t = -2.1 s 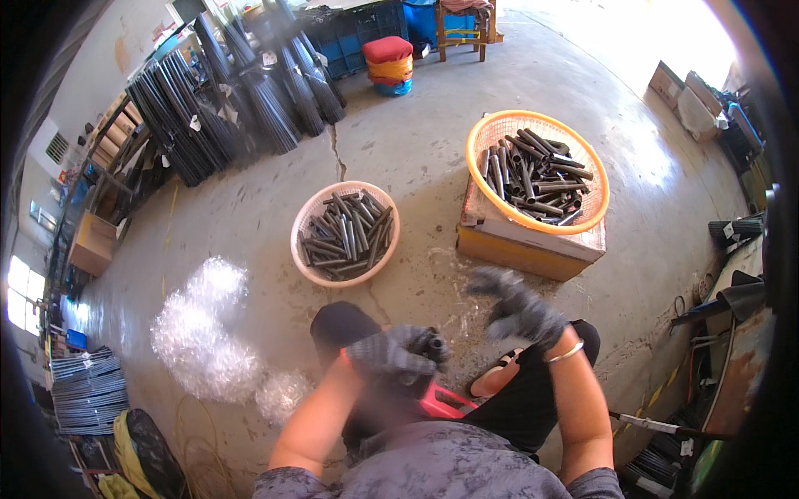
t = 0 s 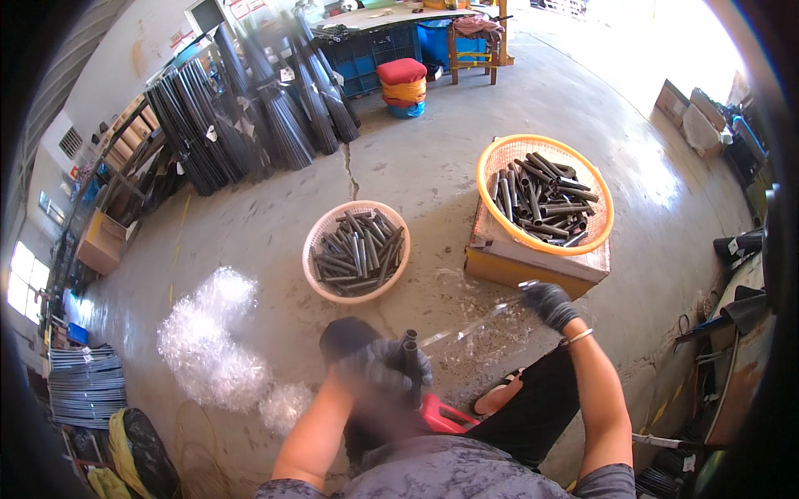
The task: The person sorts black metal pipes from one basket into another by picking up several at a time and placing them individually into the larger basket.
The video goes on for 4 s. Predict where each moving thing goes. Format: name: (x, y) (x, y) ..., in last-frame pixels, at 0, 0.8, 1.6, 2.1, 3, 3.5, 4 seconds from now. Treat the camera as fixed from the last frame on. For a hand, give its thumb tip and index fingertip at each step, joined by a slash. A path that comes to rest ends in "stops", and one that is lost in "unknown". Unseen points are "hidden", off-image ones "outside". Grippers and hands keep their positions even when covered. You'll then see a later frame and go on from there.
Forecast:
black metal pipe: (407, 362) (417, 357) (420, 344) (412, 334) (404, 346) (431, 342) (414, 344)
black metal pipe: (413, 368) (422, 365) (428, 357) (424, 350) (414, 358) (442, 353) (424, 354)
clear plastic film strip: (474, 323) (484, 321) (513, 316) (447, 345) (444, 344) (482, 331) (507, 321)
left hand: (409, 388)/(422, 373) (419, 388)/(434, 372) (421, 385)/(439, 367) (420, 375)/(435, 356) (417, 386)/(426, 372) (436, 381)/(452, 359) (418, 387)/(432, 369)
right hand: (524, 297)/(519, 286) (531, 298)/(529, 294) (549, 310)/(551, 300) (458, 354)/(446, 345) (470, 339)/(458, 327) (471, 349)/(462, 305) (557, 292)/(561, 295)

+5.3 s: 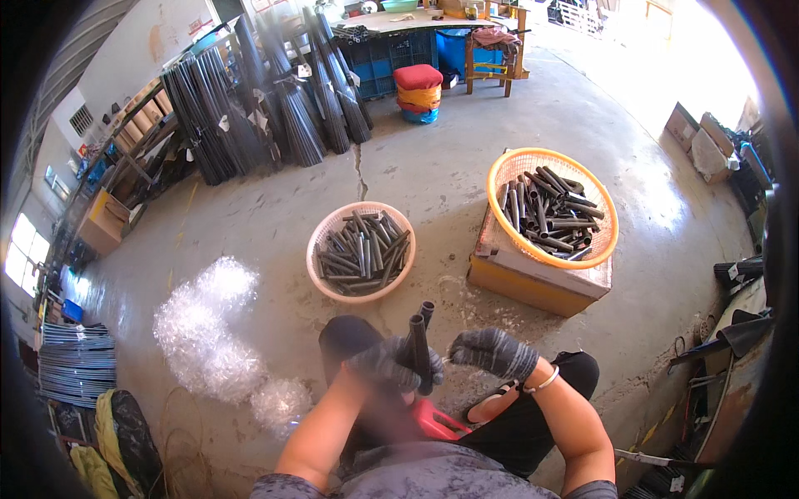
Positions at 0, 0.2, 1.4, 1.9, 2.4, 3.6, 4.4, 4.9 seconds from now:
black metal pipe: (418, 334) (411, 337) (425, 333) (412, 335) (430, 331) (356, 281) (388, 334) (393, 338)
black metal pipe: (422, 356) (418, 358) (438, 347) (433, 334) (449, 332) (525, 330) (437, 304) (413, 327)
clear plastic film strip: (446, 359) (473, 332) hidden hidden hidden hidden (466, 281) (453, 295)
left hand: (424, 385)/(434, 371) (414, 391)/(430, 374) (428, 387)/(447, 365) (426, 389)/(432, 370) (429, 365)/(444, 358) (386, 271)/(387, 271) (400, 326)/(408, 325) (407, 332)/(414, 330)
right hand: (460, 363)/(450, 349) (503, 320)/(504, 317) (508, 337)/(504, 290) (508, 315)/(510, 314) (457, 377)/(441, 326) (530, 306)/(530, 303) (507, 264)/(495, 234) (560, 192)/(551, 164)

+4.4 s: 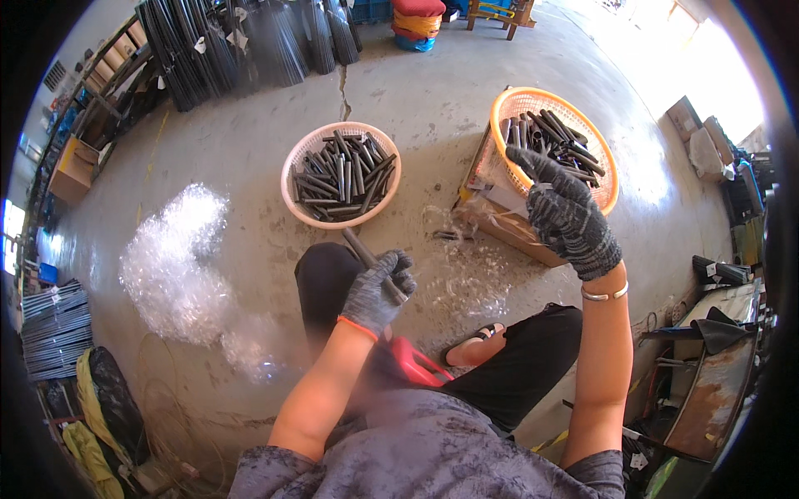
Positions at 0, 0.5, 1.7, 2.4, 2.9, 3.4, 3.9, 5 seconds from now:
black metal pipe: (375, 266) (380, 271) (408, 230) (384, 224) (336, 214) (385, 224) (276, 218) (286, 222)
black metal pipe: (444, 235) (426, 261) (419, 223) (399, 192) (355, 189) (403, 199) (286, 191) (303, 195)
clear plastic film strip: (481, 212) (476, 226) (608, 274) (431, 257) (456, 234) (463, 239) (469, 243) hidden
left hand: (389, 257)/(397, 257) (396, 265)/(402, 262) (426, 220)/(427, 209) (423, 234)/(427, 205) (380, 193)/(375, 176) (422, 222)/(418, 204) (302, 189)/(294, 178) (314, 205)/(304, 190)
right hand: (531, 199)/(519, 164) (630, 130)/(611, 100) (740, 263)/(738, 232) (428, 285)/(414, 257) (510, 257)/(510, 251) (436, 276)/(442, 208) (515, 255)/(514, 253) (546, 279)/(549, 263)

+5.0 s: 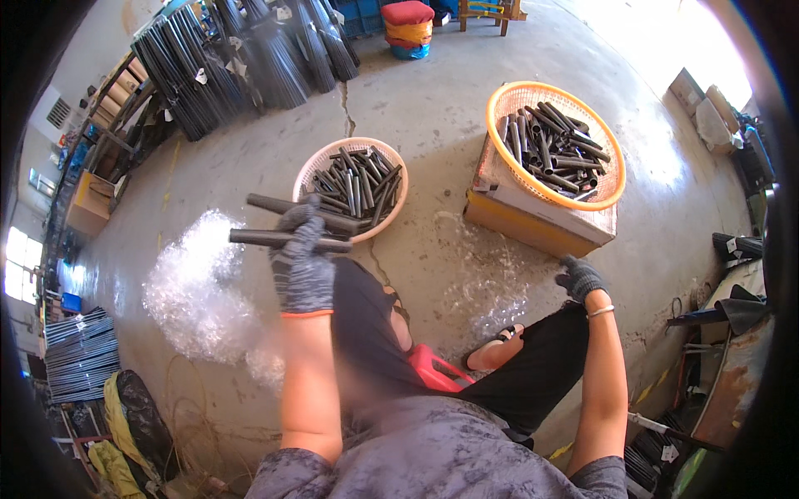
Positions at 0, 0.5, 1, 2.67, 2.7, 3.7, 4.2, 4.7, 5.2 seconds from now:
black metal pipe: (290, 241) (331, 242) (420, 273) (381, 203) (384, 202) hidden hidden hidden hidden
black metal pipe: (303, 215) (344, 220) (433, 274) (389, 202) (391, 200) hidden hidden hidden hidden
black metal pipe: hidden hidden hidden hidden hidden hidden (560, 182) (562, 186) (536, 185)
black metal pipe: hidden hidden hidden hidden hidden hidden (583, 193) (580, 191) (543, 202)
left hand: (315, 223)/(304, 210) (356, 226)/(351, 208) (437, 268)/(428, 257) (381, 206)/(380, 204) (387, 211)/(386, 209) (548, 168)/(532, 146) (564, 197)/(562, 186) (570, 200)/(559, 188) (528, 209)/(523, 212)
right hand: (562, 276)/(564, 259) (473, 284)/(471, 257) (521, 246)/(514, 231) (521, 259)/(521, 239) (521, 260)/(521, 239) (516, 253)/(514, 245) (515, 254)/(514, 249) (514, 253)/(518, 248) (567, 208)/(580, 185)

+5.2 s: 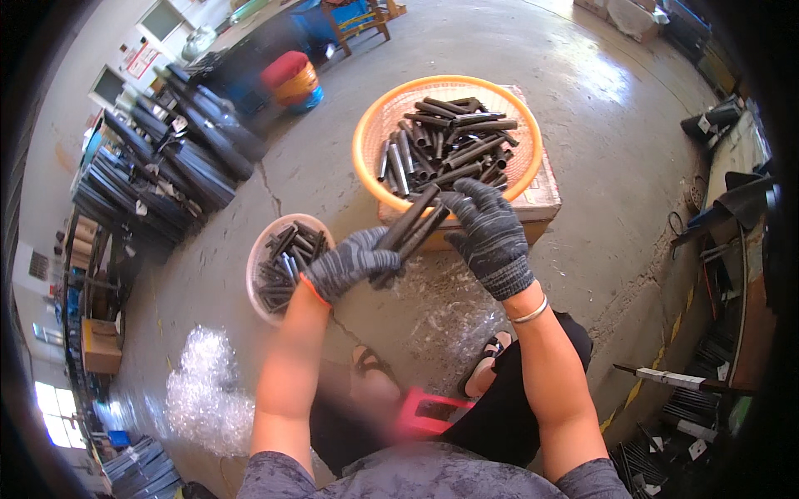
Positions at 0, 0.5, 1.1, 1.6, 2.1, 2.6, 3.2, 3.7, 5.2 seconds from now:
black metal pipe: (403, 226) (305, 294) (368, 348) (355, 387) (356, 391) (331, 407) (301, 421) (328, 403) (305, 377)
black metal pipe: (412, 245) (402, 262) (387, 346) (382, 381) (368, 399) (347, 431) (312, 436) (345, 412) (296, 360)
clear plastic film strip: hidden hidden hidden hidden hidden (374, 365) (439, 296) hidden (379, 377)
left hand: (401, 260)/(403, 259) (324, 325)/(325, 314) (381, 374)/(390, 359) (382, 403)/(387, 379) (378, 418)/(389, 395) (351, 437)/(365, 407) (315, 453)/(335, 418) (352, 421)/(367, 397) (302, 366)/(313, 340)
right hand: (454, 229)/(453, 199) (406, 298)/(407, 288) (382, 391)/(377, 373) (392, 412)/(384, 400) (404, 401)/(370, 354) (393, 358)/(392, 351) (491, 259)/(490, 253) (424, 332)/(395, 285) (388, 377)/(386, 369)

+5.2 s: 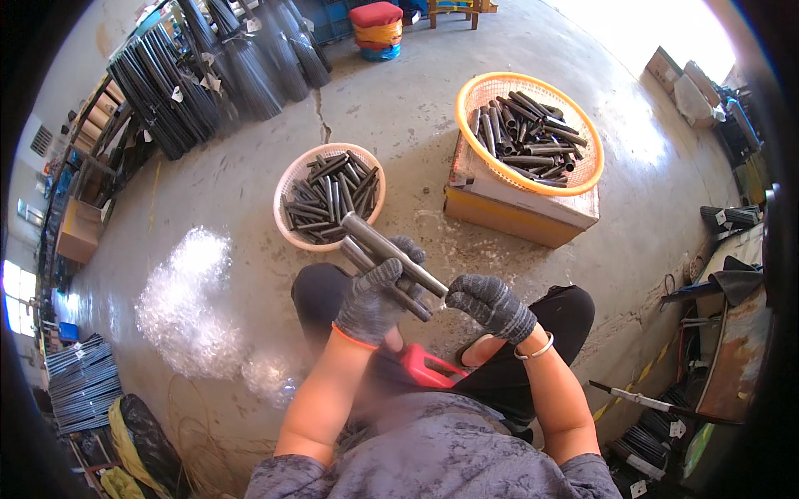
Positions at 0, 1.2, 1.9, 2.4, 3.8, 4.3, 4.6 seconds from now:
black metal pipe: (386, 279) (265, 253) (319, 237) (346, 252) (302, 257) (362, 270) (311, 258)
black metal pipe: (395, 254) (251, 223) (316, 204) (345, 217) (302, 222) (395, 230) (433, 247)
clear plastic film strip: (443, 303) (402, 254) (391, 256) hidden (480, 242) hidden hidden
left hand: (394, 264)/(406, 243) (240, 224)/(249, 208) (322, 205)/(323, 188) (360, 222)/(355, 205) (292, 219)/(304, 208) (378, 237)/(373, 217) (352, 259)/(347, 235)
right hand: (454, 304)/(450, 297) (452, 267)/(454, 266) (417, 288)/(410, 283) (472, 263)/(475, 195) (557, 253)/(563, 246) (420, 269)/(417, 244) (458, 270)/(456, 249)

